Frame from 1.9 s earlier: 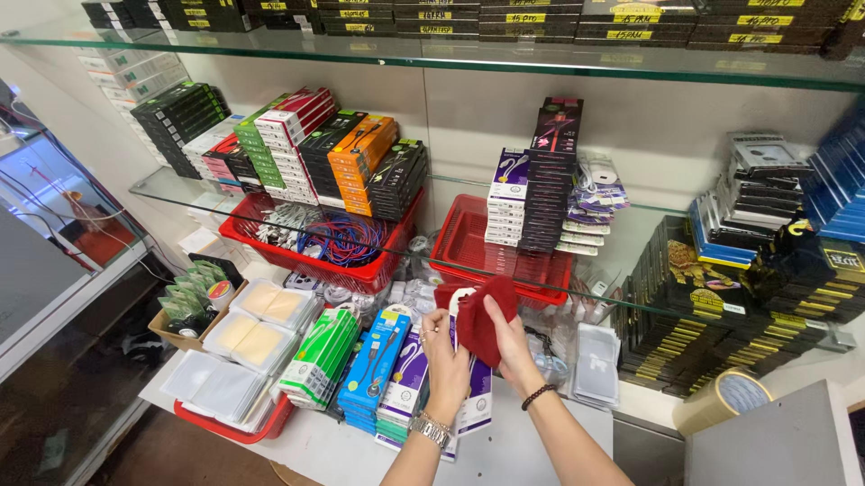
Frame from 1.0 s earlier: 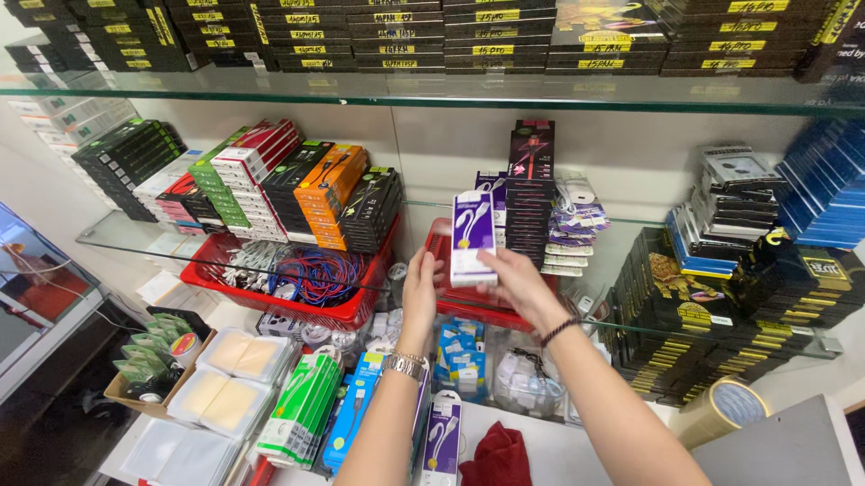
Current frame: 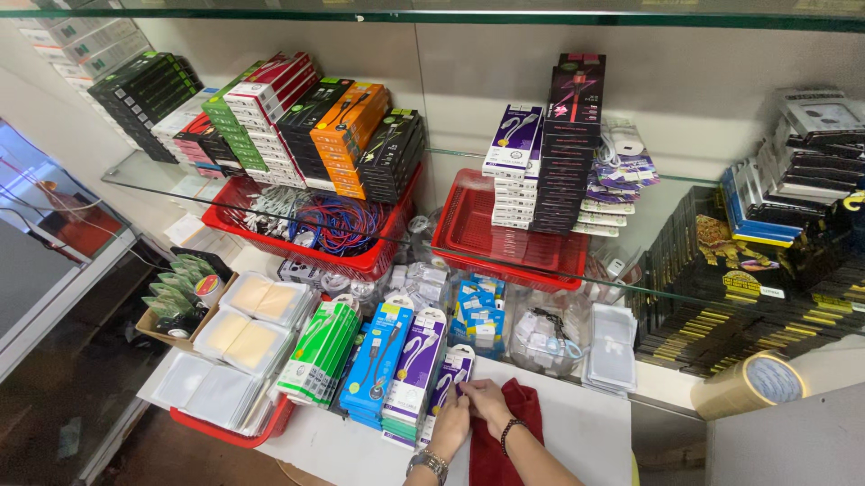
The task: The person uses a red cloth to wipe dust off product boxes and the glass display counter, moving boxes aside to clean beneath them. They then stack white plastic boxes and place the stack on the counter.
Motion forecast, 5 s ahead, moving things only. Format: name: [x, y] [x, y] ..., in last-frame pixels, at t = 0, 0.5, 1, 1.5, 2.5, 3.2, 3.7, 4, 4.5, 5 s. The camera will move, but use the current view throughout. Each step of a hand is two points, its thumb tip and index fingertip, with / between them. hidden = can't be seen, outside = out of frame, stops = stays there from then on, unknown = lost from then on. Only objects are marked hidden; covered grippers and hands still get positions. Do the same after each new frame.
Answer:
red cloth: [507, 432] [507, 432] [519, 412] [545, 296] [451, 347] [508, 450] [510, 419] [510, 419] [510, 419] [539, 431]
purple and white cable box: [450, 383] [484, 385] [445, 352] [493, 373] [480, 382] [427, 353] [484, 179] [521, 138] [522, 129] [522, 129]
left hand: [464, 389]/[454, 375] [476, 353]/[442, 342] [435, 325]/[438, 314] [493, 336]/[490, 328] [426, 323]/[448, 308] [393, 323]/[395, 326] [462, 192]/[459, 177] [500, 159]/[493, 149] [501, 259]/[491, 233] [542, 374]/[544, 369]
right hand: [453, 378]/[455, 381] [491, 367]/[493, 360] [519, 392]/[521, 368] [516, 281]/[519, 267] [448, 336]/[454, 306] [493, 393]/[497, 370] [505, 203]/[496, 206] [543, 177]/[530, 181] [481, 369]/[509, 337] [555, 419]/[572, 417]

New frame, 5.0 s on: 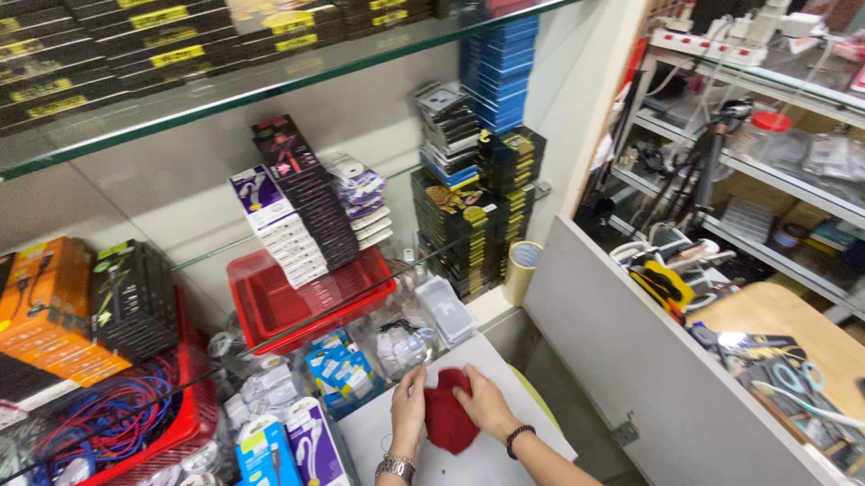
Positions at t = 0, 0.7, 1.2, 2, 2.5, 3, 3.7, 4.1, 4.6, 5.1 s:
red cloth: [450, 409] outside outside hidden hidden hidden hidden hidden hidden hidden
left hand: [422, 369]/[420, 365] [640, 413]/[644, 417] outside unknown
right hand: [454, 391]/[462, 379] [682, 481]/[674, 436] outside unknown

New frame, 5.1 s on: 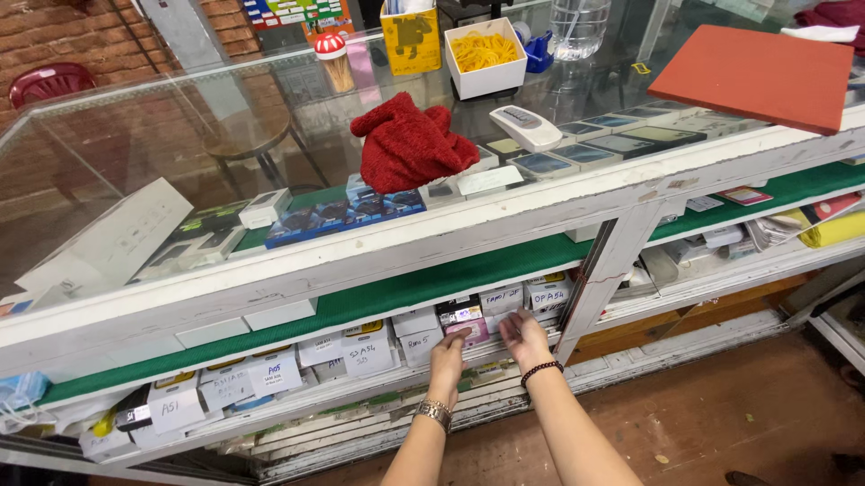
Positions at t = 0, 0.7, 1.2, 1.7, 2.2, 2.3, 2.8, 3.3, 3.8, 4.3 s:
yellow and white screen protector box marked OP A54: [547, 293] [549, 289] [542, 291] [552, 314] [620, 361] [624, 350] [352, 207] [279, 90] [239, 83] [185, 146]
left hand: [459, 337]/[470, 332] [498, 287]/[509, 302] [503, 278]/[514, 289] [523, 320]/[528, 321] [510, 301]/[540, 320] [501, 286]/[537, 298] [344, 200]/[371, 193] [312, 120]/[284, 131] [250, 117]/[219, 118] [183, 173]/[196, 176]
right hand: [518, 304]/[515, 303] [532, 284]/[533, 286] [521, 287]/[519, 294] [583, 303]/[585, 338] [654, 308]/[624, 333] [659, 278]/[626, 312] [464, 200]/[434, 200] [377, 150]/[354, 147] [331, 148]/[319, 147] [352, 178]/[376, 112]

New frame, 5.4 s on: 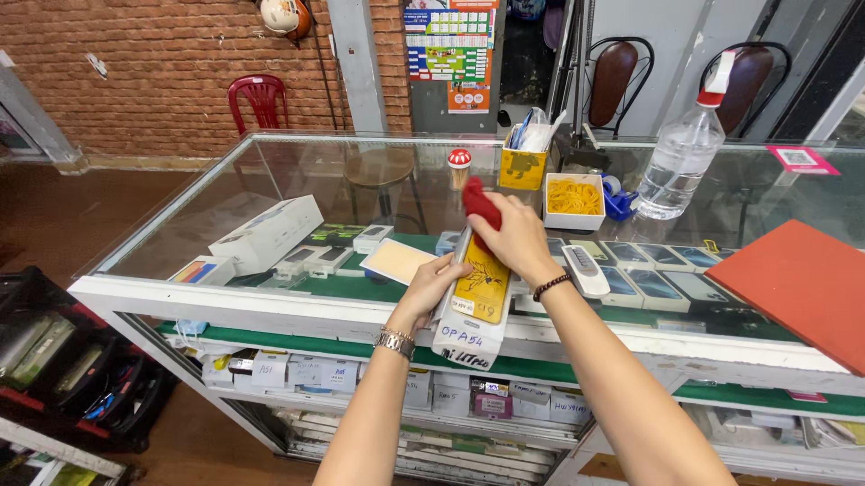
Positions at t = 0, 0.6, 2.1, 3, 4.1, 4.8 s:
red cloth: [480, 204] [546, 241] [509, 249] [548, 267] stops
yellow and white screen protector box marked OP A54: [477, 294] [482, 304] [454, 226] [480, 231] stops
stack of cream screen protectors: [399, 261] [399, 261] [399, 261] [397, 263] [407, 257] [443, 235]
left hand: [468, 268]/[474, 259] [474, 281]/[482, 268] [464, 242]/[415, 228] [440, 285]/[439, 260] [382, 272]/[380, 265] [396, 262]/[401, 251]
right hand: [474, 216]/[486, 193] [538, 216]/[534, 216] [513, 274]/[527, 245] [528, 254]/[545, 228] [412, 266]/[413, 259] [460, 240]/[467, 213]

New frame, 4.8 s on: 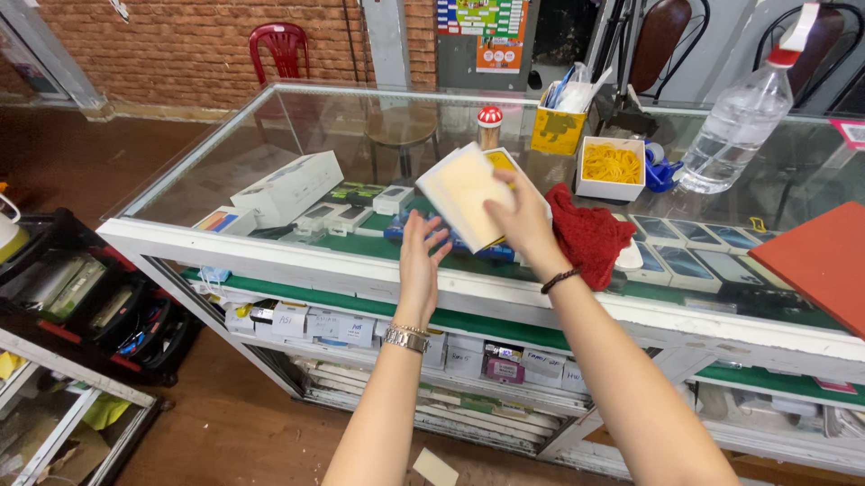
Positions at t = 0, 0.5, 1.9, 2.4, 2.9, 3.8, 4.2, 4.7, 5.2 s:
stack of cream screen protectors: [468, 197] [501, 193] [501, 193] [501, 193] [501, 193] [501, 193] [501, 193] [500, 191] [503, 171]
single cream screen protector: [435, 468] [435, 468] [437, 471] [436, 473] [442, 475] [515, 434] [487, 384] [429, 235] [430, 222]
left hand: [417, 223]/[423, 212] [427, 300]/[452, 316] [434, 477]/[417, 461] [440, 485]/outside [443, 480]/outside [488, 411]/[502, 418] [468, 361]/[484, 362] [438, 251]/[426, 227] [406, 209]/[420, 200]
right hand: [485, 203]/[495, 175] [458, 297]/[455, 307] [443, 482]/[457, 462] [445, 482]/[459, 465] [444, 481]/[452, 469] [540, 445]/[542, 443] [531, 350]/[529, 348] [497, 243]/[509, 198] [531, 151]/[533, 141]

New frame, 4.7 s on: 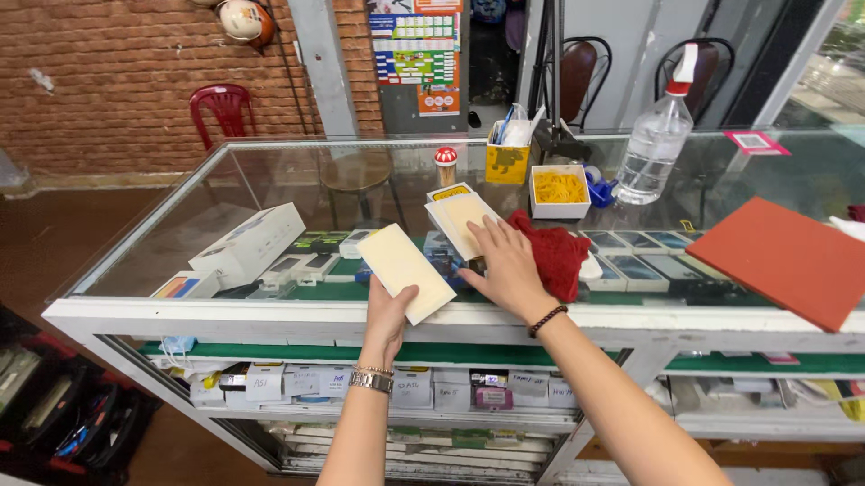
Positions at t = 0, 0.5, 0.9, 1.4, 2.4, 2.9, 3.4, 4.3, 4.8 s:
yellow and white screen protector box marked OP A54: [459, 213] [459, 213] [459, 213] [459, 213] [411, 211] [445, 220] [456, 240] stops
stack of cream screen protectors: [466, 223] [466, 205] [403, 232] [460, 226] [485, 237] [466, 245] hidden hidden hidden
single cream screen protector: [406, 273] [401, 264] [386, 251] hidden hidden hidden hidden hidden hidden
left hand: [414, 287]/[398, 266] [378, 250]/[390, 241] [405, 243]/[394, 223] [430, 240]/[428, 217] [437, 205]/[428, 220] [461, 216]/[451, 228] [464, 279]/[463, 264] [528, 422]/[538, 382] [521, 429]/[531, 383]
right hand: [469, 272]/[475, 229] [489, 184]/[489, 175] [416, 209]/[416, 185] [471, 212]/[470, 187] [520, 238]/[531, 223] [479, 245]/[502, 210] [516, 253]/[503, 249] [562, 389]/[564, 388] [562, 390]/[562, 395]

